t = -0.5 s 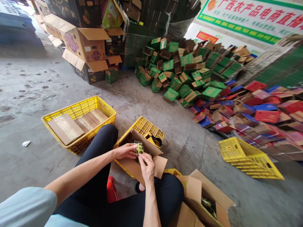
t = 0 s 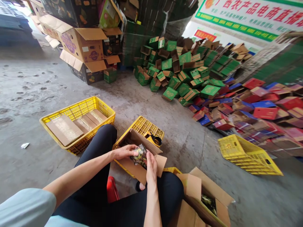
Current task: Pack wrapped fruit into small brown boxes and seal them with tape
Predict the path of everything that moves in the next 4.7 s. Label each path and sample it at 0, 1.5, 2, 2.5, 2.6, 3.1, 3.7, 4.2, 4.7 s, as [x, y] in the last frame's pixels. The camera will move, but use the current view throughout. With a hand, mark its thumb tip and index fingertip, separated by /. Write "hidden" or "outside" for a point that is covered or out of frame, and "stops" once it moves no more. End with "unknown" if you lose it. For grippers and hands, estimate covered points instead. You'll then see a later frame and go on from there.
plastic-wrapped green fruit: [141, 155] [137, 148] hidden hidden hidden hidden hidden hidden hidden
plastic-wrapped green fruit: hidden hidden hidden [146, 154] [143, 154] [137, 151] [139, 152] [138, 148] [140, 152]
right hand: [148, 152]/[146, 149] [138, 146]/[138, 148] [137, 152]/[135, 151] [148, 154]/[144, 155] [146, 154]/[145, 153] [143, 155]/[142, 151] [148, 154]/[145, 155] [141, 156]/[139, 151] [148, 152]/[147, 149]

